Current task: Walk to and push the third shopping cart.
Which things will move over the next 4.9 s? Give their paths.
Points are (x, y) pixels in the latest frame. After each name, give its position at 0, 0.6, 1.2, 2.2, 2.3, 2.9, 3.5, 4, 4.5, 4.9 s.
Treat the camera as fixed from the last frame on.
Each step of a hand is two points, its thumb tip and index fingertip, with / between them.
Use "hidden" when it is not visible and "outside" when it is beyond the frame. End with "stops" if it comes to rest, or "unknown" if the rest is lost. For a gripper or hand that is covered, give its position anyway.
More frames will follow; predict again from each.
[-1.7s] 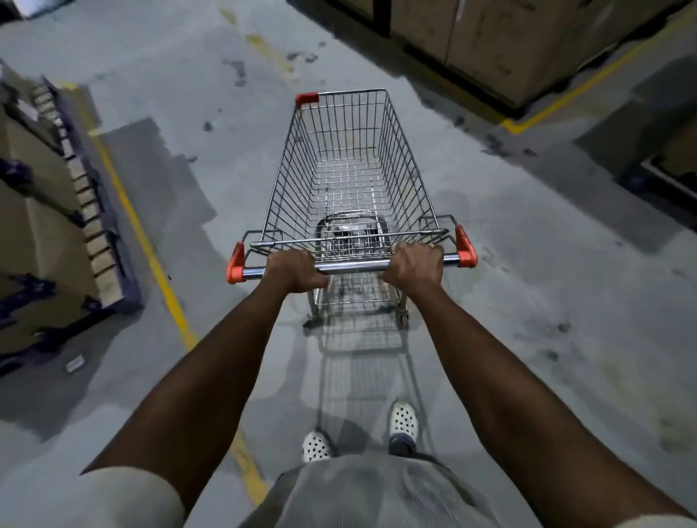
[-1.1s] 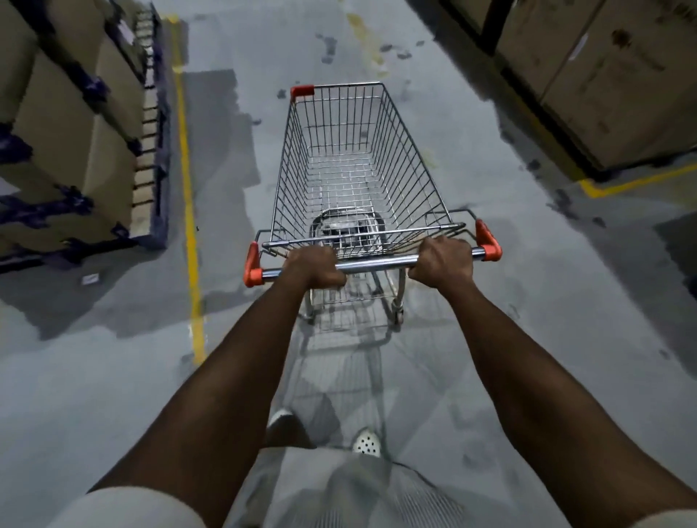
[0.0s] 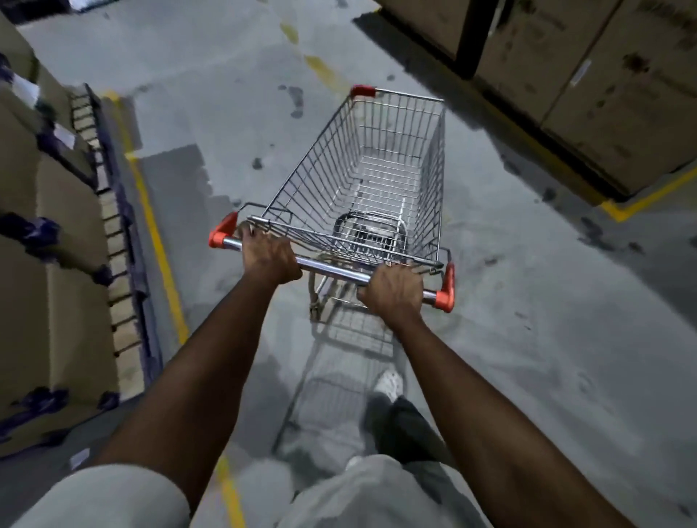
wire shopping cart with one red front corner: (376, 196) (411, 115) (446, 73) (506, 55) (509, 47) (546, 45) (635, 63) outside outside outside
left hand: (294, 263)/(279, 255) (303, 135)/(304, 127) (378, 70)/(385, 67) (486, 35)/(493, 38) (495, 36)/(503, 37) (558, 32)/(568, 38) (671, 46)/(670, 59) outside outside outside
right hand: (361, 285)/(382, 282) (316, 134)/(328, 182) (363, 75)/(358, 105) (453, 16)/(437, 54) (462, 13)/(442, 43) (517, 19)/(497, 41) (635, 18)/(604, 47) outside outside outside

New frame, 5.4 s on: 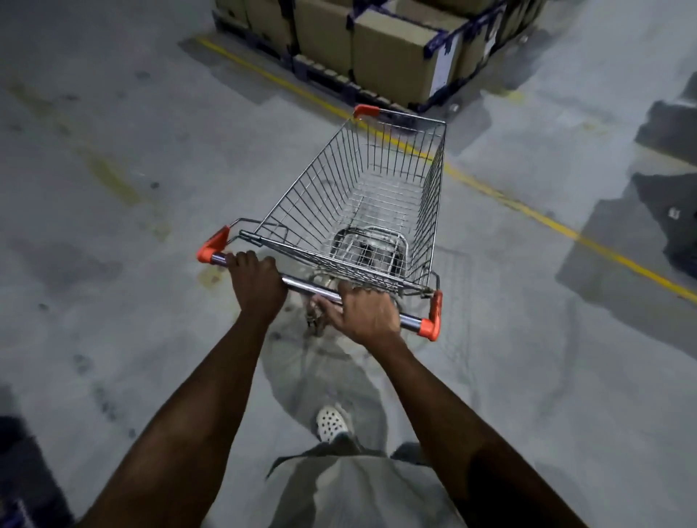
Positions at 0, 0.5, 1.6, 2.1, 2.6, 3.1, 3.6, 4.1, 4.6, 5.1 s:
wire shopping cart with one red front corner: (368, 212) (332, 107) outside outside outside outside outside outside outside outside
left hand: (271, 289)/(264, 284) (264, 184)/(256, 178) (263, 35)/(254, 48) outside/(213, 2) outside outside outside outside outside outside
right hand: (316, 296)/(342, 281) (301, 162)/(329, 170) (281, 14)/(297, 28) outside outside outside outside outside outside outside

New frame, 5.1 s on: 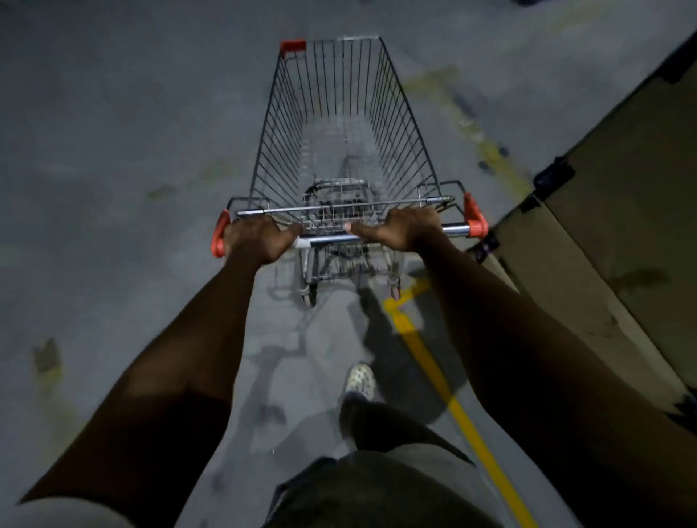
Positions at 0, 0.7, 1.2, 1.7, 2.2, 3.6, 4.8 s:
wire shopping cart with one red front corner: (341, 152) outside outside outside outside outside outside
left hand: (299, 224)/(270, 238) (246, 37)/(227, 54) outside outside outside outside outside
right hand: (347, 230)/(393, 230) (266, 18)/(307, 68) outside outside outside outside outside

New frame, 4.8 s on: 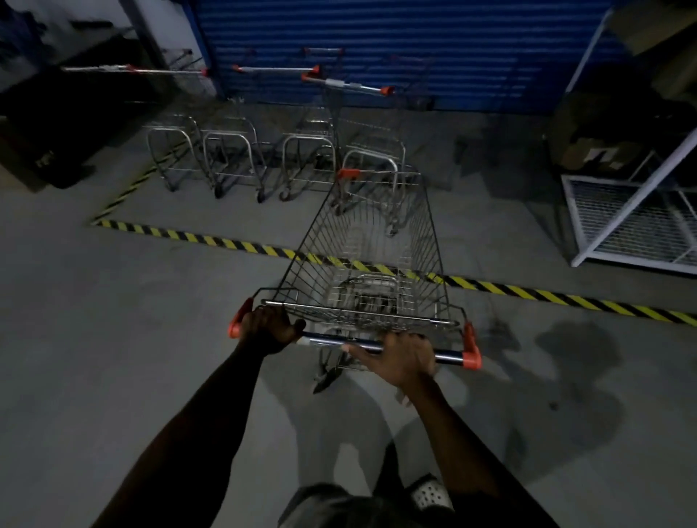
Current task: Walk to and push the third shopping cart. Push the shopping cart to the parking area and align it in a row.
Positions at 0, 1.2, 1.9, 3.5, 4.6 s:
wire shopping cart with one red front corner: (370, 261) (513, 124) (532, 89) (448, 103) hidden
left hand: (304, 319)/(280, 325) (457, 154)/(445, 169) (478, 120)/(469, 126) (322, 175)/(321, 178) (189, 149)/(189, 150)
right hand: (349, 348)/(388, 355) (496, 179)/(521, 190) (512, 114)/(530, 129) (345, 174)/(343, 174) (187, 138)/(189, 142)

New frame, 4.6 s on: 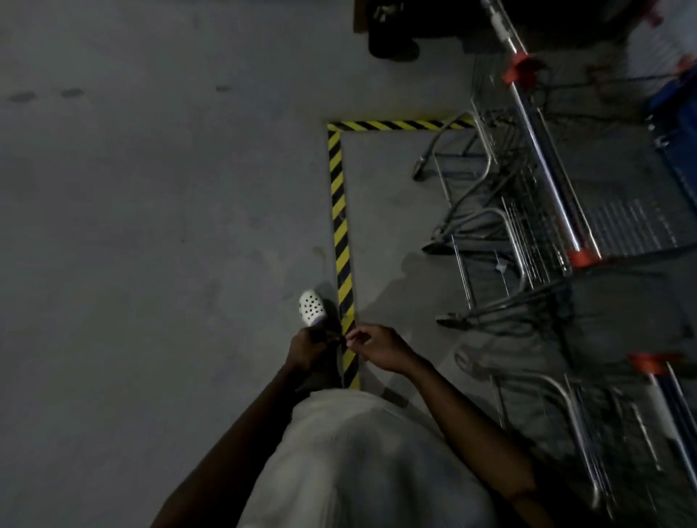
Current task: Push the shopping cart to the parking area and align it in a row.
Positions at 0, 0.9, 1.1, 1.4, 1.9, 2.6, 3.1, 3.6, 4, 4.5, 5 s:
wire shopping cart with two red front corners: (528, 93) (528, 93) (528, 93) (557, 84) (548, 80) (503, 56) (528, 54) (586, 56) (570, 50) (509, 45) (468, 38)
left hand: (332, 348)/(335, 343) (371, 88)/(379, 89) (427, 13)/(425, 21) outside outside outside outside outside outside outside outside
right hand: (348, 341)/(348, 341) (401, 86)/(402, 87) (441, 11)/(439, 13) outside/(513, 8) (496, 8)/(480, 21) outside outside outside/(518, 3) outside outside outside

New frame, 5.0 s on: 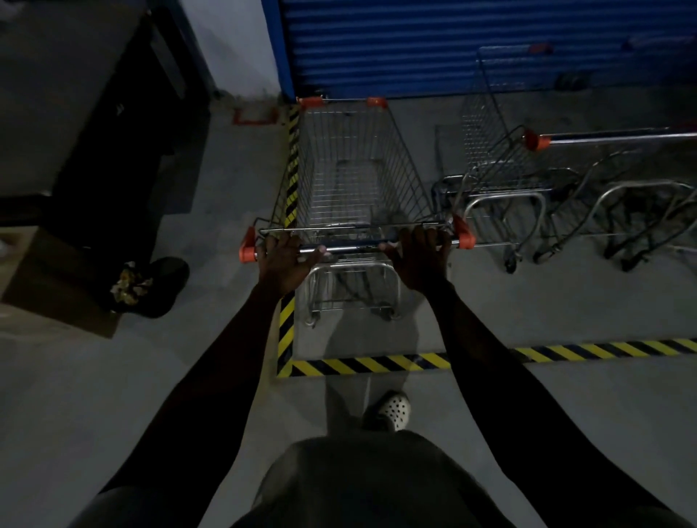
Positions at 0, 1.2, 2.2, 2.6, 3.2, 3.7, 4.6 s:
wire shopping cart with two red front corners: (348, 185) (342, 212) (335, 212) (333, 213) (332, 216) (330, 217) (305, 238)
left hand: (322, 250)/(301, 254) (293, 302)/(271, 298) (334, 309)/(317, 294) (336, 312)/(319, 295) (331, 319)/(315, 303) (334, 324)/(316, 308) (505, 261)/(482, 243)
right hand: (386, 242)/(407, 241) (370, 300)/(394, 298) (382, 304)/(394, 291) (384, 305)/(389, 292) (382, 311)/(385, 293) (384, 316)/(387, 297) (535, 263)/(541, 246)

